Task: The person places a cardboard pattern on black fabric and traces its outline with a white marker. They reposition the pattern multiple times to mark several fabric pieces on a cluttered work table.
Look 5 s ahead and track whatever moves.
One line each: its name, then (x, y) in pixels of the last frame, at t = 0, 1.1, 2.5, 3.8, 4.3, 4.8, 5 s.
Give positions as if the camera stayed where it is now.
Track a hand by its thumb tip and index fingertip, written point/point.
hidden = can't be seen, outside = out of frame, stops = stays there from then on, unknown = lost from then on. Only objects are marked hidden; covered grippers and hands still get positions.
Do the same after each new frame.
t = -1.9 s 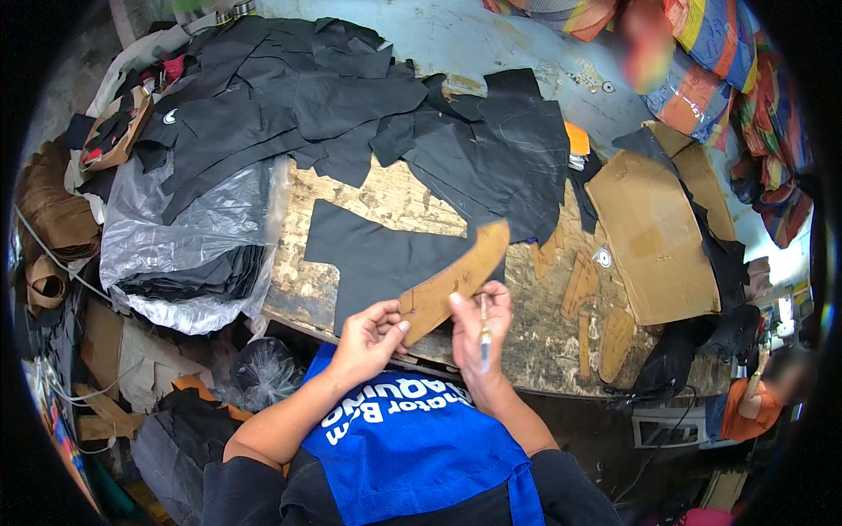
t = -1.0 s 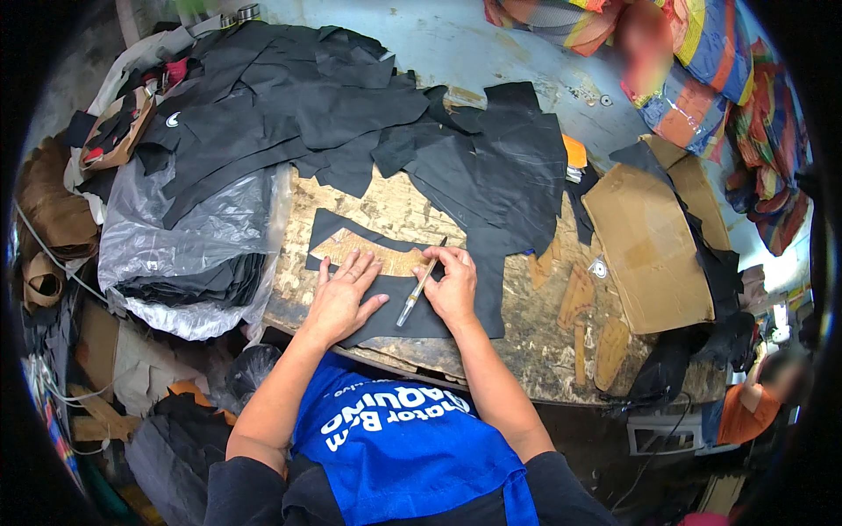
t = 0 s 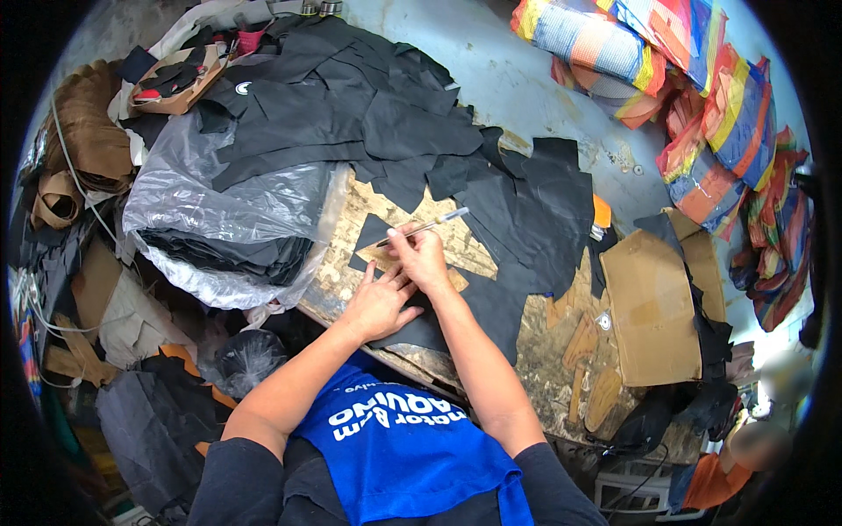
curved cardboard pattern: (405, 267) (404, 263) (409, 267) (396, 264) (417, 270) (409, 272) (403, 293)
white marker pen: (424, 226) (422, 213) (486, 253) (437, 250) (476, 295) (489, 294) (515, 291)
left hand: (418, 312)/(416, 281) (417, 311)/(418, 279) (406, 313)/(416, 279) (441, 219)/(412, 243) (435, 289)/(422, 257) (416, 311)/(410, 276) (411, 330)/(402, 292)
right hand: (390, 231)/(392, 236) (397, 221)/(399, 227) (460, 255)/(459, 261) (403, 266)/(405, 266) (464, 267)/(463, 262) (475, 267)/(469, 260) (511, 269)/(492, 259)

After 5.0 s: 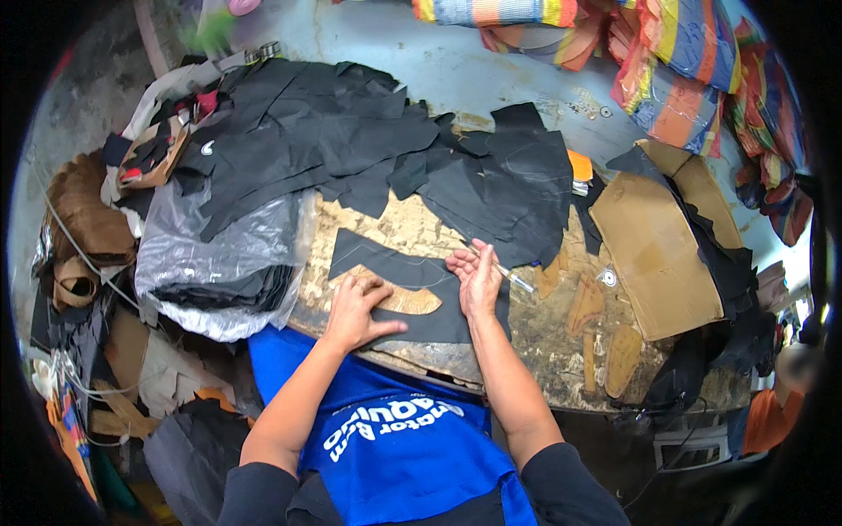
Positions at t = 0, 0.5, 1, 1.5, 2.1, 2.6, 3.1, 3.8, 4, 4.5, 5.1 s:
curved cardboard pattern: (387, 295) (394, 341) (349, 304) (482, 242) (419, 315) (417, 312) (440, 308) (434, 311) (437, 311) (406, 314) (421, 308)
white marker pen: (500, 268) (491, 265) (479, 266) (548, 298) (486, 318) (499, 289) (411, 289) (388, 282) (395, 282) (433, 280) (512, 295)
left hand: (402, 328)/(387, 294) (394, 362)/(397, 330) (348, 297)/(352, 289) (437, 359)/(443, 353) (446, 383)/(444, 334) (440, 378)/(432, 326) (440, 378)/(433, 340) (442, 376)/(440, 323) (442, 377)/(441, 328) (440, 375)/(435, 326) (437, 372)/(435, 321)
right hand: (489, 247)/(470, 242) (481, 246)/(462, 243) (461, 248)/(450, 246) (505, 271)/(517, 259) (455, 308)/(462, 290) (463, 283)/(459, 280) (386, 312)/(395, 316) (366, 293)/(374, 300) (374, 288)/(382, 295) (408, 288)/(414, 291) (480, 293)/(483, 299)

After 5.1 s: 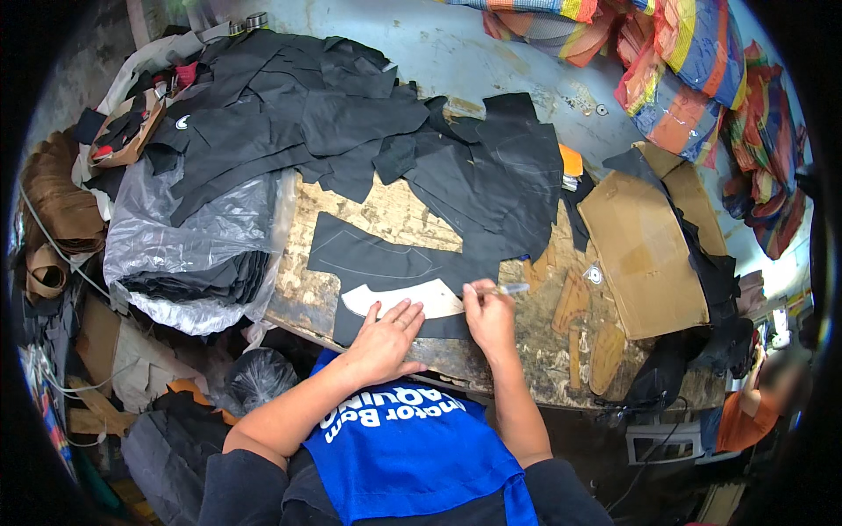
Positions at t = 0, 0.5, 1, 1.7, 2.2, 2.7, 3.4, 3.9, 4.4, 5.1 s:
curved cardboard pattern: (405, 300) (413, 298) (404, 296) (332, 239) (298, 229) (297, 222) (360, 261) (366, 260) (371, 260) (390, 241)
white marker pen: (500, 289) (406, 307) (473, 301) (481, 310) (413, 256) (480, 280) (493, 302) (498, 299) (502, 297) (170, 280)
notched black fabric piece: (401, 270) (401, 270) (401, 270) (401, 270) (401, 270) (389, 283) (424, 286) (423, 289) (418, 289) (446, 288)
left hand: (421, 368)/(419, 314) (436, 281)/(422, 288) (405, 307)/(401, 270) (320, 266)/(308, 262) (299, 259)/(292, 264) (320, 262)/(298, 245) (364, 299)/(345, 269) (367, 300)/(347, 269) (369, 301)/(354, 273) (371, 298)/(357, 277)
right hand: (467, 286)/(470, 293) (414, 318)/(421, 314) (429, 302)/(421, 309) (443, 309)/(446, 309) (381, 259)/(384, 262) (467, 250)/(465, 245) (497, 272)/(499, 266) (509, 269)/(509, 260) (510, 268)/(509, 262) (181, 248)/(131, 175)

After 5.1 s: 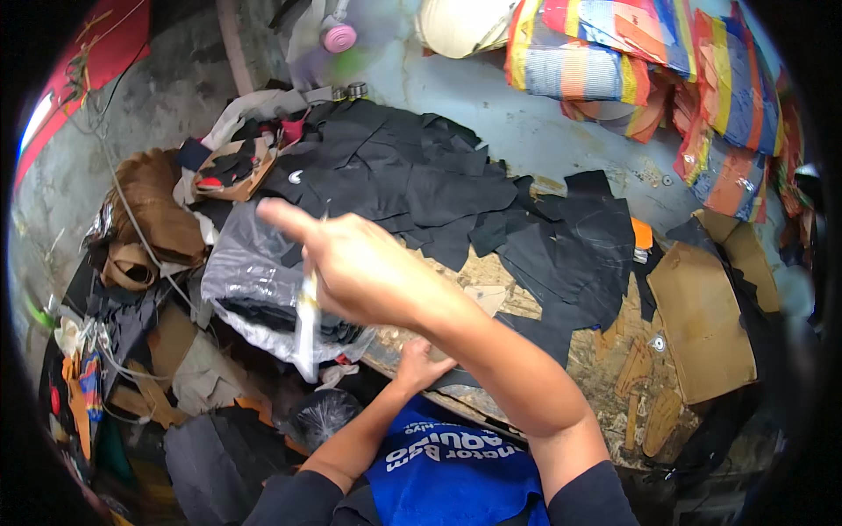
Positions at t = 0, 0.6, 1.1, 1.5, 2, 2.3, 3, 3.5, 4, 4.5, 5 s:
curved cardboard pattern: (479, 302) (464, 316) (624, 401) (640, 406) (658, 413) stops
white marker pen: (309, 302) (579, 419) (653, 413) (713, 441) (683, 398) (634, 367) (561, 296) (510, 372) (498, 381) (551, 414) (579, 387)
notched black fabric piece: (533, 339) (533, 339) (533, 339) (533, 339) (533, 339) (517, 338) (521, 324) (514, 313) stops
long black fabric piece: (539, 260) (539, 260) (539, 260) (539, 260) (539, 260) (539, 260) (539, 258) (525, 302) (519, 311) (524, 333) (516, 338)
left hand: (458, 350)/(447, 330) (467, 358)/(458, 341) (437, 345)/(427, 311) (419, 336)/(408, 308) (426, 322)/(395, 288) (425, 311)/(400, 284) (412, 301)/(402, 287) (341, 214)/(310, 190) (222, 194)/(220, 184) (224, 195)/(213, 185) (456, 301)/(453, 284)
right hand: (325, 280)/(283, 216) (560, 360)/(584, 327) (647, 379)/(655, 367) (743, 412)/(735, 400) (690, 378)/(707, 377) (639, 349)/(646, 345) (560, 292)/(563, 279) (504, 370)/(505, 360) (491, 378)/(494, 370) (532, 403)/(551, 384) (568, 373)/(575, 367)

